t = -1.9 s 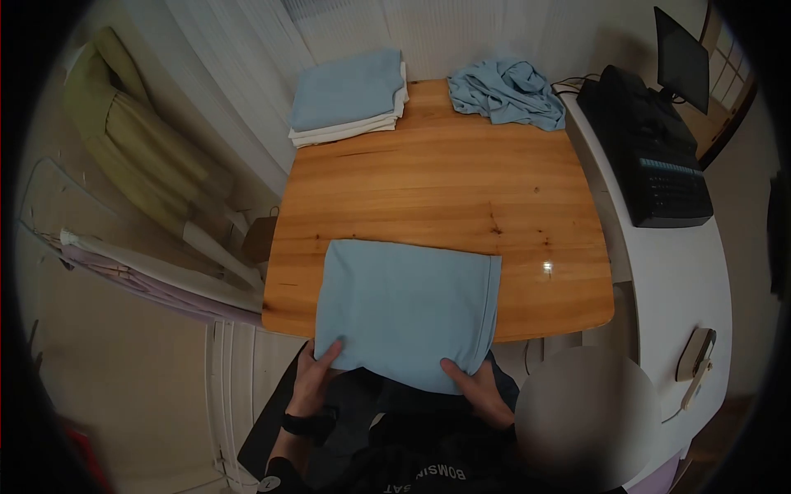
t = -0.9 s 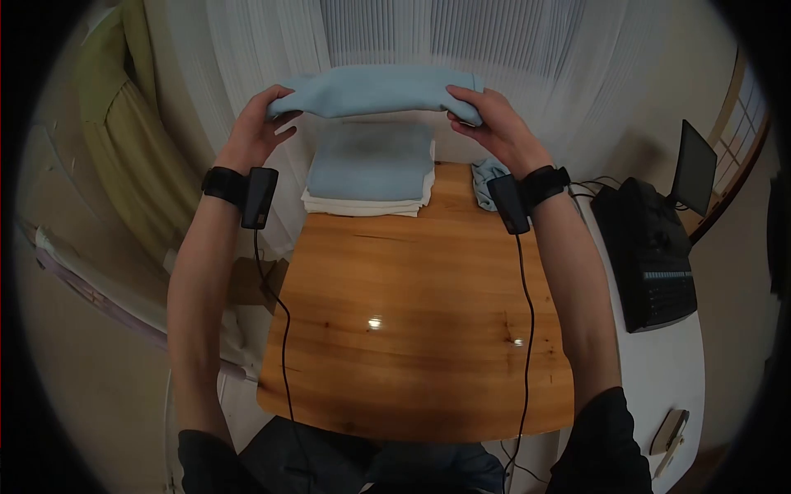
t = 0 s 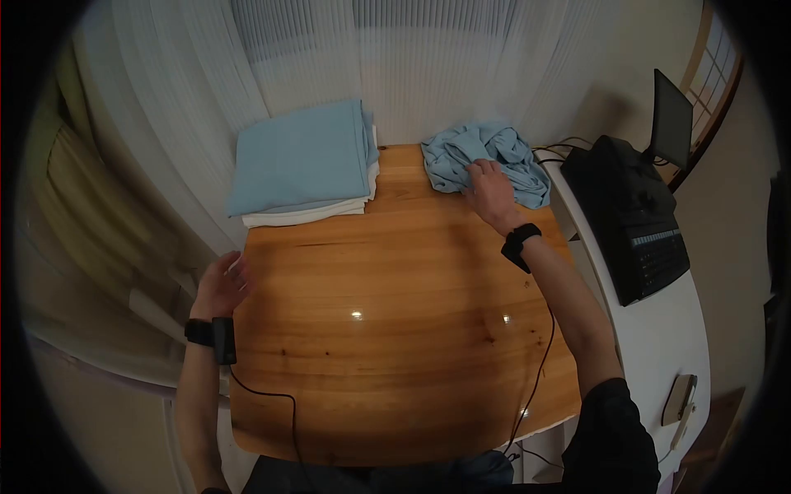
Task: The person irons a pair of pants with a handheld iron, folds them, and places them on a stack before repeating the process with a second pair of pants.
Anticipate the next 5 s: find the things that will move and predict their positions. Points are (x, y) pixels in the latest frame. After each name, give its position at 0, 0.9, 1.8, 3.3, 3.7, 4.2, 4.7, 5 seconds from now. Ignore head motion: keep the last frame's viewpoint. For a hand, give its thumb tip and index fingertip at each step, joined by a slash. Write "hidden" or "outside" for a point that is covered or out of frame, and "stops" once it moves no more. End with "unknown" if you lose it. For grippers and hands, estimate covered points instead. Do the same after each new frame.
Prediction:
light blue elastic-waist pants: (484, 161) (456, 339) (519, 382) (412, 359) (427, 365) (428, 380) (422, 370) (416, 346)
left hand: (228, 254)/(238, 253) (374, 372)/(376, 368) (531, 353)/(521, 324) (278, 396)/(272, 375) (248, 405)/(244, 387) (232, 395)/(224, 377) (255, 370)/(239, 344) (306, 295)/(278, 270)
right hand: (468, 185)/(471, 170) (511, 317)/(533, 282) (651, 281)/(626, 284) (535, 362)/(556, 324) (632, 273)/(620, 283) (627, 260)/(623, 258) (530, 315)/(539, 283) (531, 299)/(547, 271)

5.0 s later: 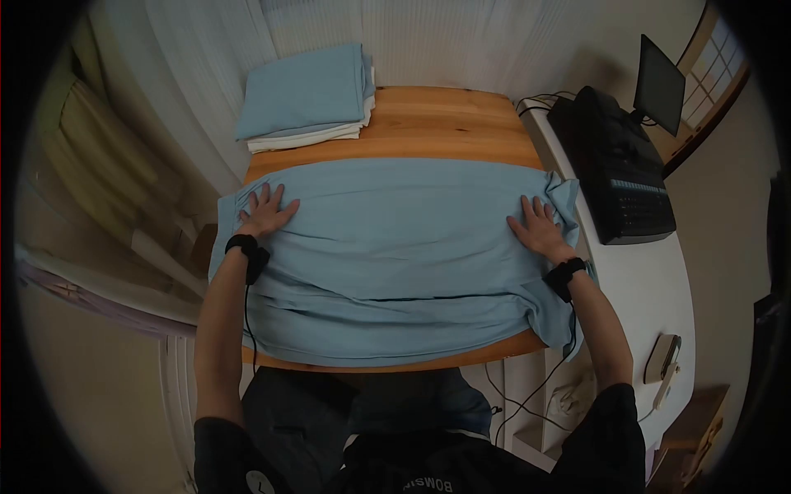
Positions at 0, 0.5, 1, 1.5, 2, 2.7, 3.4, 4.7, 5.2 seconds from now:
light blue elastic-waist pants: (398, 253) (407, 240) (405, 247) (412, 256) (409, 260) (412, 225) (435, 238) (463, 262) (452, 269)
left hand: (301, 205)/(277, 187) (297, 192)/(275, 171) (332, 235)/(318, 206) (282, 339)/(285, 328) (287, 260)/(288, 250) (297, 261)/(288, 204) (336, 352)/(341, 344) (310, 355)/(311, 346) (303, 379)/(306, 364)
right hand: (509, 221)/(527, 199) (554, 185)/(558, 198) (555, 229)/(567, 213) (568, 311)/(569, 302) (534, 263)/(541, 235) (531, 231)/(530, 214) (585, 216)/(583, 209) (636, 283)/(636, 275) (578, 351)/(582, 323)

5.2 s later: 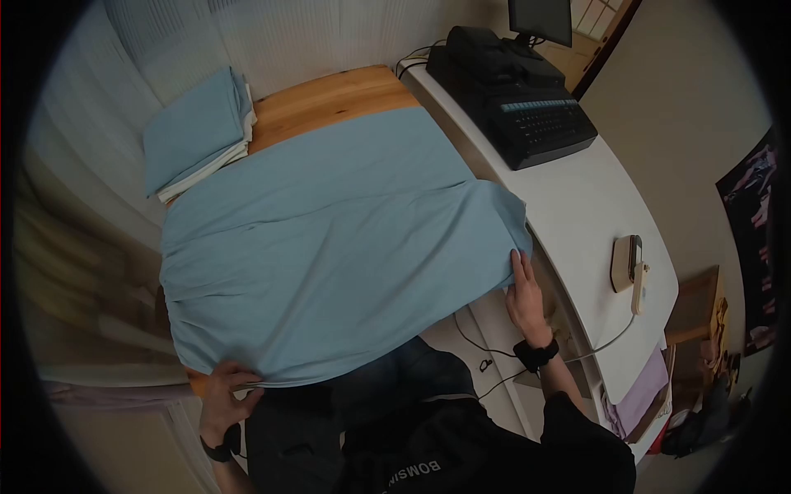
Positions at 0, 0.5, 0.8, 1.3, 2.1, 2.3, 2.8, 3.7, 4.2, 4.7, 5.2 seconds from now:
light blue elastic-waist pants: (346, 245) (303, 253) (289, 250) (284, 253) (315, 248) (337, 247) stops
cream handheld iron: (630, 268) (630, 268) (630, 268) (630, 268) (630, 268) (630, 268) (630, 268) (243, 255) (207, 240) (358, 164) (237, 316)
left hand: (260, 392)/(257, 377) (257, 306)/(231, 263) (303, 289)/(268, 251) (307, 318)/(274, 283) (233, 319)/(210, 293) (220, 311)/(195, 292) (217, 355)/(199, 337) (199, 361)/(194, 339) (203, 358)/(200, 334) (202, 356)/(199, 333) (202, 349)/(194, 328)
right hand: (523, 283)/(516, 254) (452, 245)/(459, 214) (459, 208)/(473, 181) (390, 222)/(392, 187) (404, 207)/(405, 170) (405, 216)/(411, 182) (615, 237)/(637, 222) (270, 262)/(281, 254) (221, 244)/(237, 242) (359, 164)/(373, 171) (260, 338)/(261, 323)

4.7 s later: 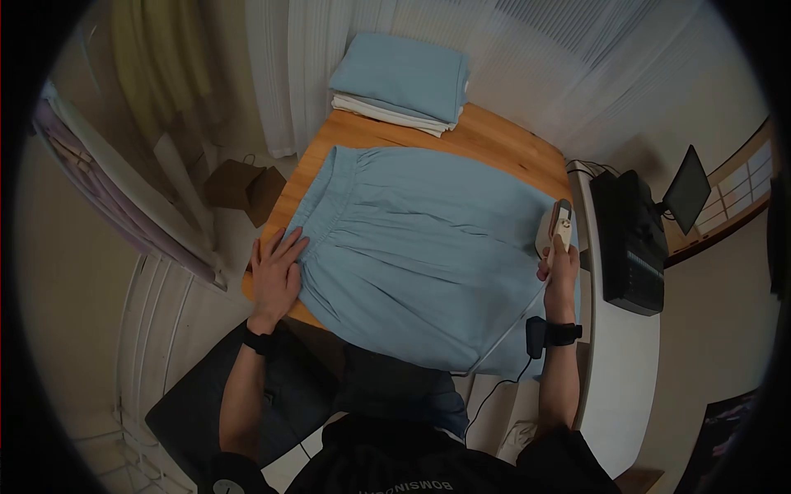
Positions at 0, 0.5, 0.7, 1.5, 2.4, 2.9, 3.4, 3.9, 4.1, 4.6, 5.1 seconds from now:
cream handheld iron: (557, 231) (409, 268) (514, 258) (358, 309) (438, 309) (566, 321) (495, 317) (582, 318) (603, 326) (492, 330) (604, 322)
left hand: (292, 265)/(306, 242) (303, 260)/(305, 235) (301, 260)/(306, 235) (279, 255)/(290, 237) (371, 233)/(365, 204) (343, 233)/(339, 189) (335, 210)/(330, 176) unknown
right hand: (559, 232)/(554, 240) (413, 301)/(407, 286) (519, 286)/(509, 279) (358, 361)/(366, 334) (426, 357)/(438, 329) (566, 349)/(561, 340) (492, 360)/(489, 338) (580, 349)/(574, 338) (594, 346)/(593, 338) (498, 371)/(493, 347) (595, 342)/(591, 337)

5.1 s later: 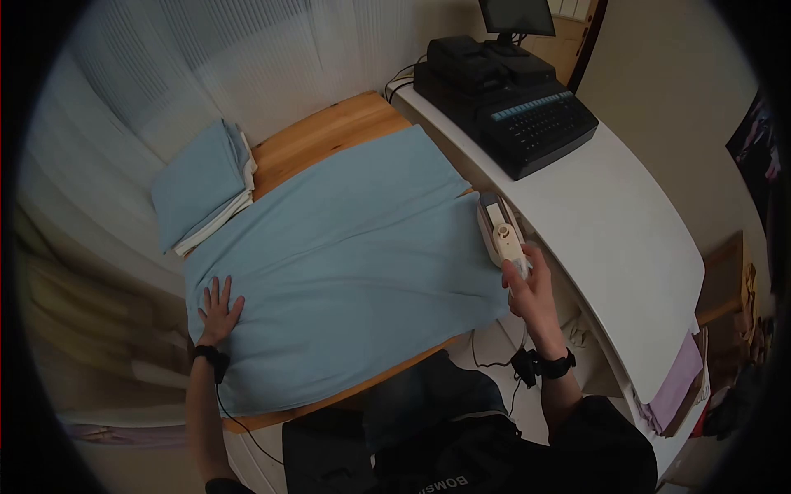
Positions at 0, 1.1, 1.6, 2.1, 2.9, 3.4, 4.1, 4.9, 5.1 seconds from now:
light blue elastic-waist pants: (352, 272) (352, 272) (352, 272) (352, 272) (352, 272) (332, 279) (345, 297) (322, 296) (340, 310)
cream handheld iron: (499, 231) (423, 150) (275, 270) (456, 188) (636, 247) stops
right hand: (505, 261)/(507, 251) (421, 153)/(427, 158) (288, 275)/(292, 269) (463, 202)/(463, 202) (653, 259)/(645, 266) (444, 186)/(435, 170) (392, 147)/(381, 134) (515, 211)/(510, 204) (531, 296)/(526, 288)

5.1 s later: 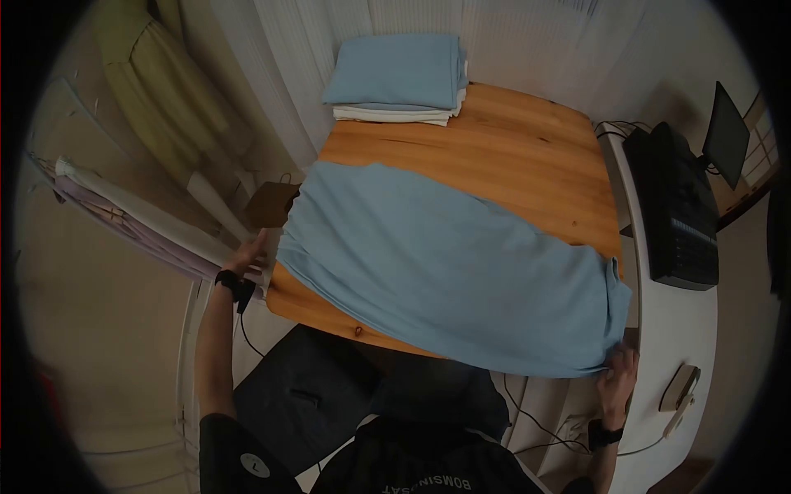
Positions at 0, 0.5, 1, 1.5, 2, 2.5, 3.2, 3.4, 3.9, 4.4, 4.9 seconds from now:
light blue elastic-waist pants: (451, 272) (461, 279) (473, 261) (481, 181) (455, 247) (469, 257) (463, 270) (457, 269) (429, 269) (440, 148) (440, 196)
left hand: (268, 237)/(263, 247) (272, 228)/(282, 224) (241, 208)/(239, 192) (200, 163)/(197, 152) (260, 253)/(260, 238) (277, 237)/(290, 240) (209, 214)/(223, 216) (202, 209)/(213, 209) (163, 217)/(174, 213) (153, 98)/(158, 95) (209, 196)/(214, 193)
right hand: (609, 373)/(612, 365) (613, 362)/(609, 364) (651, 314)/(639, 315) (688, 243)/(680, 247) (652, 302)/(645, 303) (622, 331)/(623, 342) (610, 354)/(610, 367) (606, 357)/(613, 363) (648, 349)/(645, 339) (719, 147)/(720, 154) (632, 262)/(630, 262)

